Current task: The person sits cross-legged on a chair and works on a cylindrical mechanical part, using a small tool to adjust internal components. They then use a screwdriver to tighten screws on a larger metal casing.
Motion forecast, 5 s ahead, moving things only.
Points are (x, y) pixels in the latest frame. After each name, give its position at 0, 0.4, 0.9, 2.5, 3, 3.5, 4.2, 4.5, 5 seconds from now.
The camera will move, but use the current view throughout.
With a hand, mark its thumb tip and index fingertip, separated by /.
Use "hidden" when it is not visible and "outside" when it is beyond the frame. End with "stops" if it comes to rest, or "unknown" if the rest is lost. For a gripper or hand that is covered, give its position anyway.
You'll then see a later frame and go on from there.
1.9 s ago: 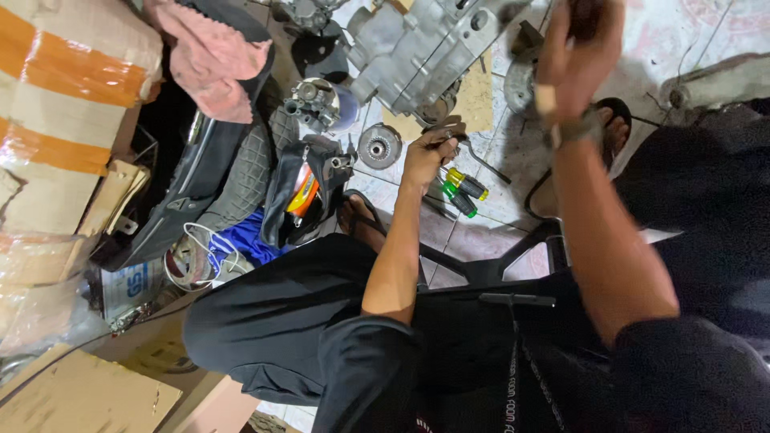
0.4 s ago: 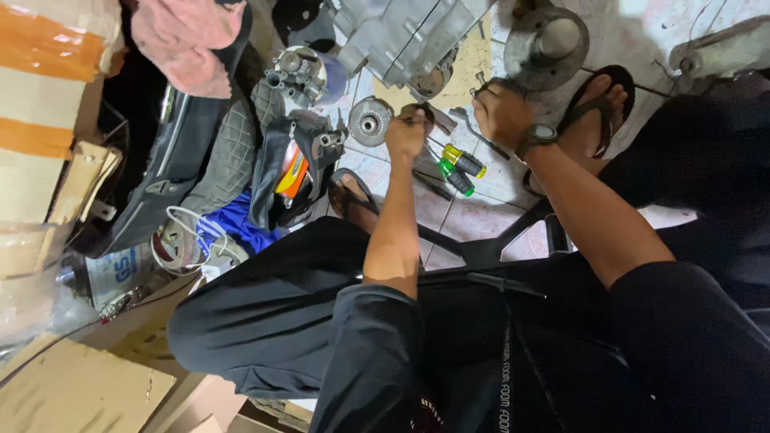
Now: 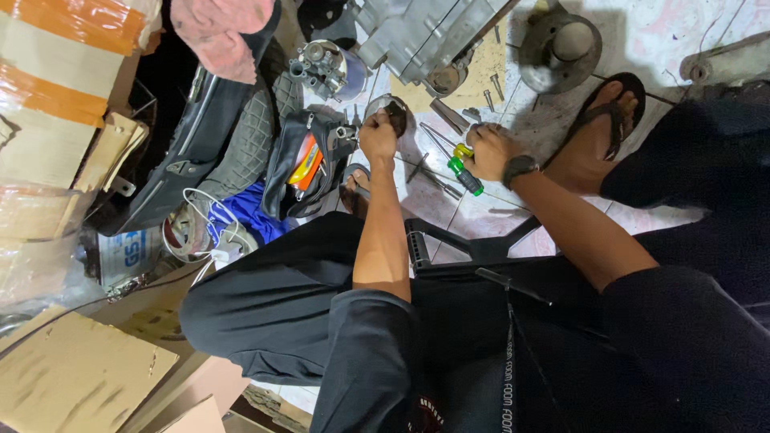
green and black screwdriver: (464, 176) (456, 166) (455, 169) hidden hidden outside outside outside outside
large grey metal engine casing: (423, 34) (423, 34) (423, 34) outside outside outside outside outside outside
left hand: (380, 113)/(386, 117) (378, 120)/(385, 126) (382, 120)/(391, 125) outside outside outside stops
right hand: (466, 162)/(474, 144) (461, 172)/(465, 160) (457, 192)/(467, 173) unknown

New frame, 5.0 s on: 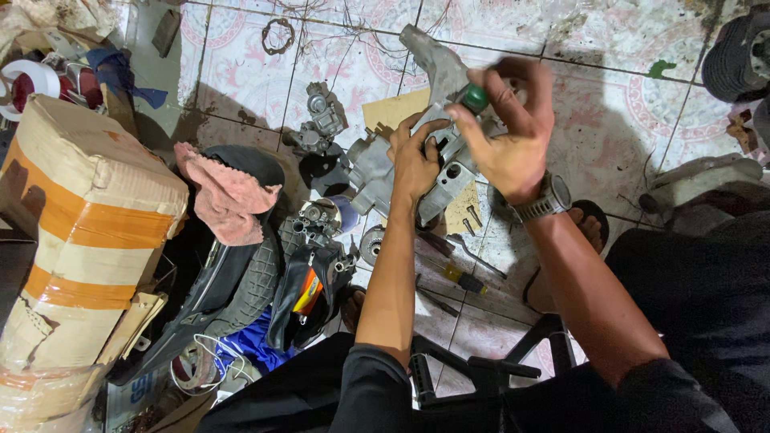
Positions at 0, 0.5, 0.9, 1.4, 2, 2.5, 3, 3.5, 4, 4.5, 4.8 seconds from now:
green and black screwdriver: (474, 97) (478, 101) (474, 104) (476, 105) (480, 107) (480, 105) (477, 107) (481, 108) (481, 113) stops
left hand: (430, 144)/(448, 125) (430, 145)/(450, 123) (430, 144)/(450, 123) (429, 145)/(450, 123) (429, 145)/(450, 123) (429, 147)/(450, 123) (440, 142)/(452, 122) (451, 135)/(452, 122) stops
right hand: (459, 107)/(473, 77) (483, 95)/(495, 59) (475, 105)/(479, 70) (479, 102)/(488, 64) (483, 101)/(493, 69) (472, 107)/(476, 85) (487, 109)/(498, 64) (471, 110)/(491, 73) (477, 112)/(497, 76) (481, 116)/(493, 75) (481, 118)/(498, 74)

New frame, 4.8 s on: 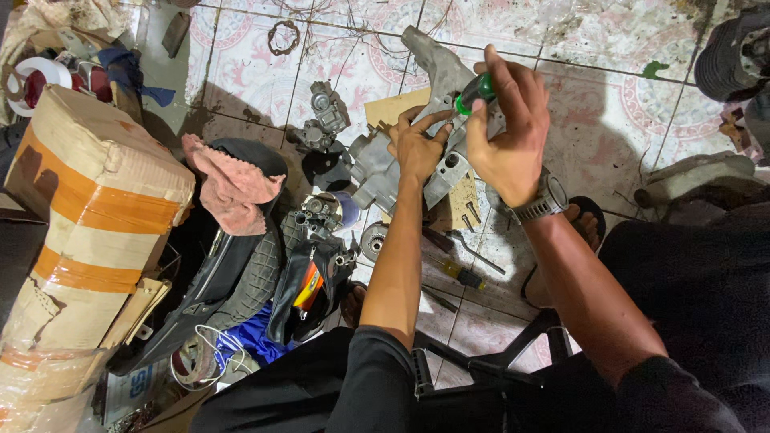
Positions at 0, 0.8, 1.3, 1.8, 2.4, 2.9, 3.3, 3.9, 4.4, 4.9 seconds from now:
green and black screwdriver: (472, 96) (477, 97) (477, 97) (474, 91) (527, 117) (545, 126) stops
right hand: (475, 99)/(491, 56) (481, 96)/(493, 54) (482, 106)/(499, 52) (487, 91)/(485, 55) (540, 123)/(552, 67) (553, 128)/(565, 77) (555, 127)/(563, 80) stops

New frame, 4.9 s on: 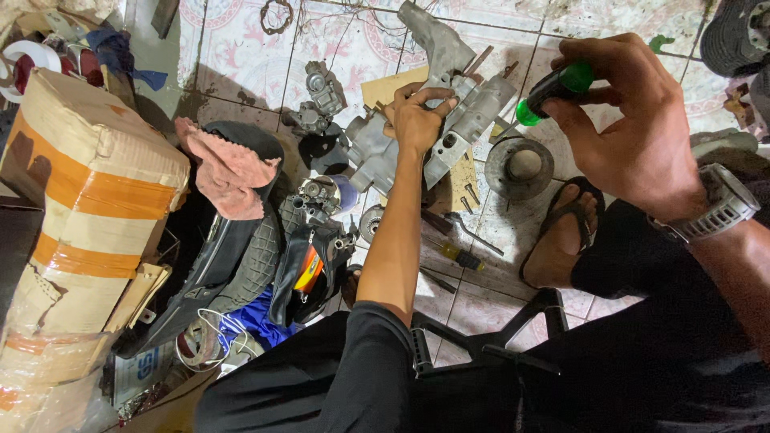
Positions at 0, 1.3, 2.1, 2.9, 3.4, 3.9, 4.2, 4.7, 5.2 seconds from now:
green and black screwdriver: (544, 97) (488, 209) (550, 233) (533, 210) (519, 213) (521, 218) (526, 221) stops
large grey metal engine casing: (432, 123) (407, 169) (421, 168) stops
left hand: (454, 99)/(449, 93) (398, 231)/(396, 214) (422, 237)/(423, 226) (442, 231)/(435, 226) (438, 232)/(433, 224) (441, 232)/(441, 227) (448, 234)/(447, 228) (447, 233)/(447, 228) (446, 231)/(449, 234)
right hand: (552, 101)/(565, 52) (480, 207)/(484, 164) (529, 234)/(548, 194) (515, 216)/(528, 181) (503, 222)/(515, 184) (504, 226)/(518, 190) (513, 228)/(519, 193) stops

